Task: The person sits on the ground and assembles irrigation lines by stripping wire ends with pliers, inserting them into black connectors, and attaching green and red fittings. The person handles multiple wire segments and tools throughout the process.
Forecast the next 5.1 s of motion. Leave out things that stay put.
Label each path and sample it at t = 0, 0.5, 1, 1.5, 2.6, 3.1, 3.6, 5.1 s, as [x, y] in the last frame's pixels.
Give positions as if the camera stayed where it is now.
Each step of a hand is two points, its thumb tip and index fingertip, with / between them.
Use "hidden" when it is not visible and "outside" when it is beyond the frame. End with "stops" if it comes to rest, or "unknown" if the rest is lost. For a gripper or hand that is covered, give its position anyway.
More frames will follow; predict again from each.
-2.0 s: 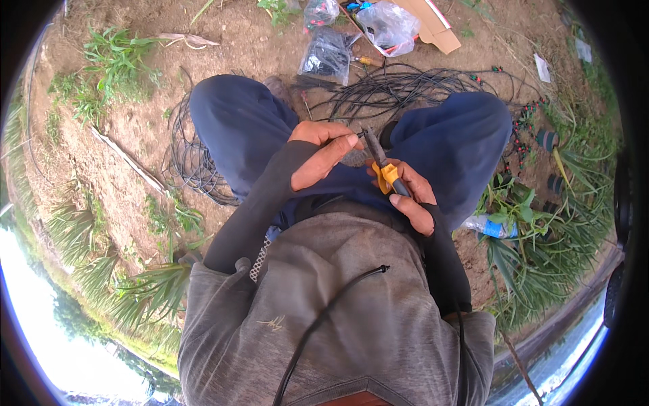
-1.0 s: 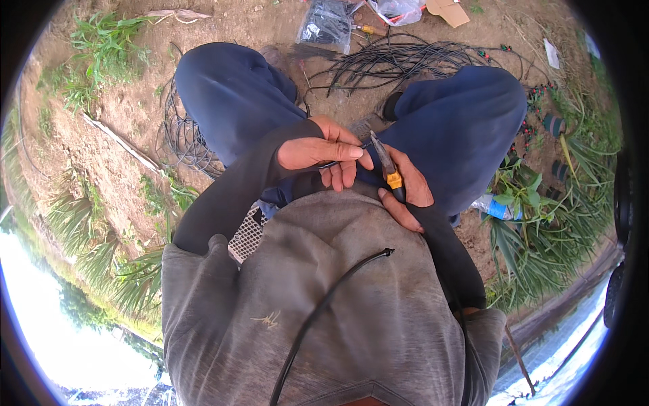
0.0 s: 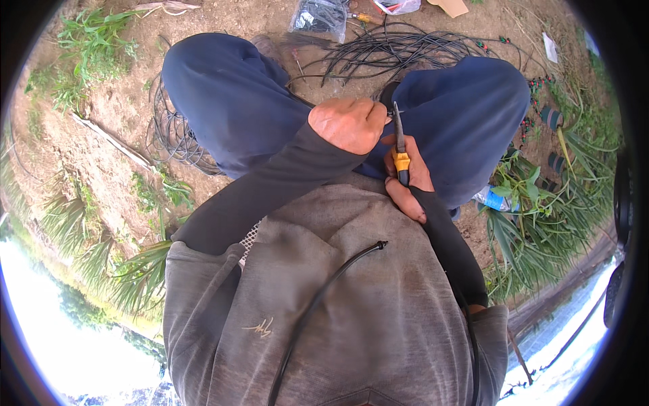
yellow-handled pliers: [401, 152] [403, 157] [400, 161] [395, 162] [395, 172] [397, 163] [403, 155] [408, 169]
thin black irrigation tube: [388, 116] [385, 118] [387, 121] [381, 123] [336, 158] [297, 102] [310, 92] [345, 161]
left hand: [380, 122]/[375, 116] [381, 124]/[378, 120] [385, 117]/[378, 137] [376, 115]/[376, 141] [374, 142]/[370, 165] [369, 131]/[367, 128] [376, 121]/[381, 109] [386, 134]/[391, 173]
right hand: [392, 180]/[387, 146] [392, 183]/[391, 154] [390, 187]/[389, 157] [390, 187]/[388, 157] [394, 190]/[388, 163] [395, 188]/[389, 159] [397, 186]/[390, 155] [402, 181]/[397, 155]

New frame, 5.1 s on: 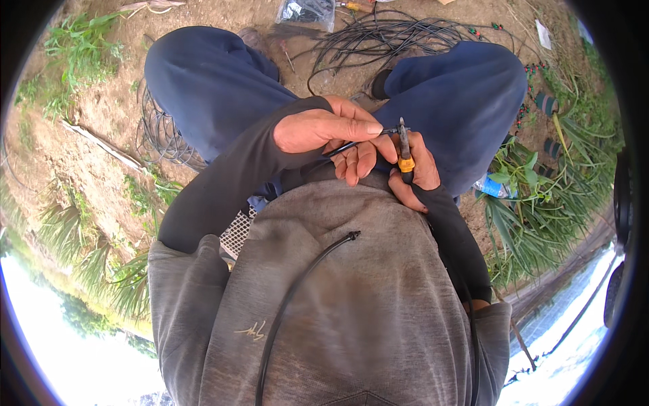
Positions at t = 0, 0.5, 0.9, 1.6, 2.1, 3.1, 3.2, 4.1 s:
yellow-handled pliers: [406, 157] [399, 165] [401, 158] [432, 115] [403, 63] [339, 64] [340, 63] [351, 77]
thin black irrigation tube: [340, 150] [303, 89] [292, 86] [310, 72] [340, 83] [301, 11] [288, 3] outside
left hand: [382, 120]/[389, 161] [383, 144]/[374, 165] [379, 131]/[372, 130] [386, 102]/[383, 93] [217, 43]/[268, 66] outside outside outside
right hand: [400, 170]/[394, 143] [396, 178]/[386, 153] [396, 178]/[388, 149] [417, 133]/[420, 99] [408, 49]/[410, 36] [331, 78]/[320, 52] [335, 78]/[322, 54] [335, 39]/[337, 38]

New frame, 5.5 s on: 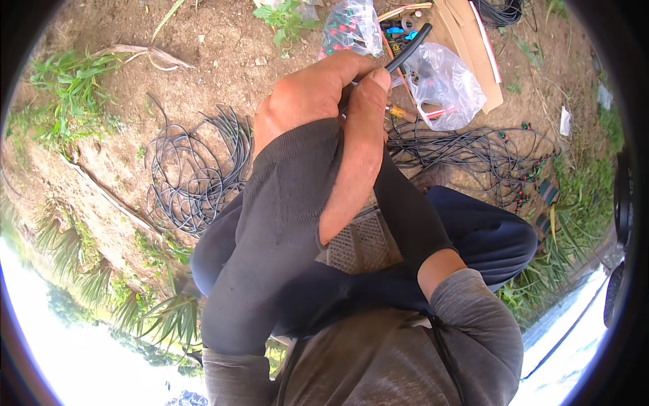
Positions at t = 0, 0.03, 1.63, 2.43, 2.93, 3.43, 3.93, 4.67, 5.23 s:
thin black irrigation tube: [404, 54] [402, 54] [412, 320] [404, 325] [399, 326] [398, 327] [399, 318] [357, 318] [351, 317]
black tee connector: hidden hidden [431, 326] [416, 335] [408, 330] [403, 329] [409, 321] [390, 341] [388, 342]
left hand: [377, 78]/[378, 87] [376, 77]/[377, 86] [412, 332]/[421, 311] [399, 330]/[405, 321] [395, 330]/[401, 323] [389, 325]/[399, 327] [392, 323]/[396, 319] [380, 350]/[374, 350] [375, 349]/[374, 346]
right hand: [359, 118]/[361, 121] [359, 119]/[362, 122] [437, 325]/[442, 320] [422, 335]/[425, 332] [415, 333]/[419, 332] [409, 330]/[411, 327] [418, 328]/[422, 313] [390, 345]/[402, 342] [386, 346]/[391, 344]

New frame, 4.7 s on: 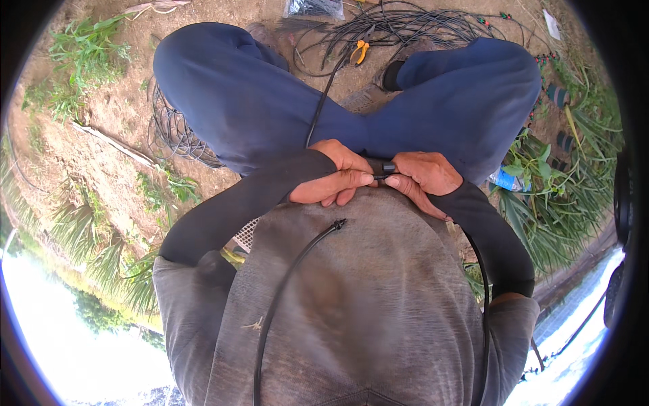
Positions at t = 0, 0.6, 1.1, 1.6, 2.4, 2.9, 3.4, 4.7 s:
thin black irrigation tube: [318, 110] [313, 117] [312, 104] [321, 111] [312, 122] [309, 111] [315, 116] [350, 81]
black tee connector: [386, 171] [385, 178] [387, 155] [385, 170] [380, 195] [379, 178] [372, 183] outside
left hand: [371, 179]/[365, 194] [365, 189]/[362, 183] [363, 165]/[364, 157] [373, 173]/[370, 195] [365, 195]/[362, 187] [359, 177]/[356, 166] [358, 179]/[353, 184] outside/[442, 10]
right hand: [389, 182]/[407, 177] [382, 184]/[393, 191] [386, 167]/[384, 170] [392, 177]/[392, 158] [382, 196]/[394, 198] [380, 171]/[391, 192] [379, 184]/[386, 185] outside

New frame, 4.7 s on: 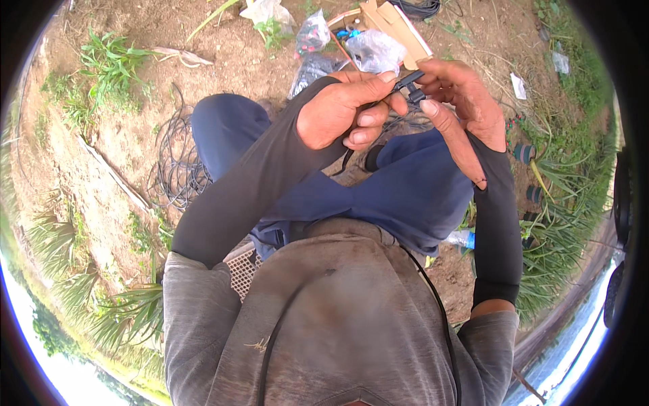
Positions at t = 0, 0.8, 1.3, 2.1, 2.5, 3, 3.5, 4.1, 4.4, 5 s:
thin black irrigation tube: [347, 158] [373, 139] [381, 144] [307, 121] [282, 91] [294, 90] [294, 102] [293, 105] [293, 101] [292, 99]
black tee connector: [411, 84] [430, 77] [429, 93] [328, 47] hidden hidden hidden hidden hidden hidden
left hand: [389, 74]/[401, 115] [405, 89]/[412, 83] [410, 103]/[411, 97] [328, 59]/[329, 59] [337, 84]/[335, 84] [350, 84]/[347, 89] [354, 98]/[354, 101] stops
right hand: [427, 104]/[419, 76] [437, 103]/[440, 81] [430, 115]/[436, 94] [376, 104]/[370, 94] [332, 68]/[330, 62] [330, 61]/[327, 57] [320, 52]/[316, 51] [315, 53]/[317, 52] [316, 52]/[319, 51] [318, 54]/[318, 47]

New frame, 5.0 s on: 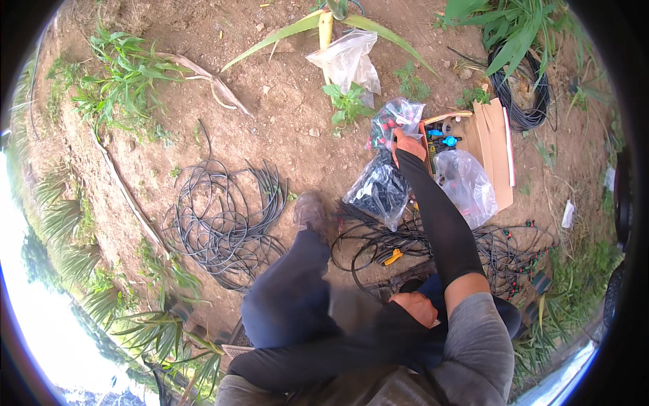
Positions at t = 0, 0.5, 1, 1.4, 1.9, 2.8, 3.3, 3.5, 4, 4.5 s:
thin black irrigation tube: [355, 272] [354, 272] [361, 275] [363, 317] [365, 372] [366, 369] [364, 361] [366, 359] [383, 365] [429, 302]
black tee connector: hidden hidden hidden [445, 285] [472, 335] [467, 347] [468, 338] [469, 335] [475, 321] [459, 261]
green and red sprinkler fitting: hidden hidden [431, 158] [487, 255] [502, 340] [489, 352] [489, 344] [490, 342] [501, 328] [483, 238]
left hand: [424, 316]/[420, 314] [423, 319]/[421, 313] [421, 302]/[418, 301] [440, 291]/[439, 283] [467, 342]/[458, 338] [464, 350]/[451, 348] [464, 339]/[453, 338] [462, 339]/[461, 333] [471, 328]/[472, 317] [462, 265]/[458, 255]
right hand: [394, 143]/[396, 132] [396, 146]/[402, 136] [423, 168]/[436, 155] [487, 262]/[497, 238] [497, 345]/[510, 328] [479, 353]/[492, 345] [477, 347]/[489, 336] [476, 348]/[490, 334] [494, 348]/[521, 322] [433, 299]/[433, 297]

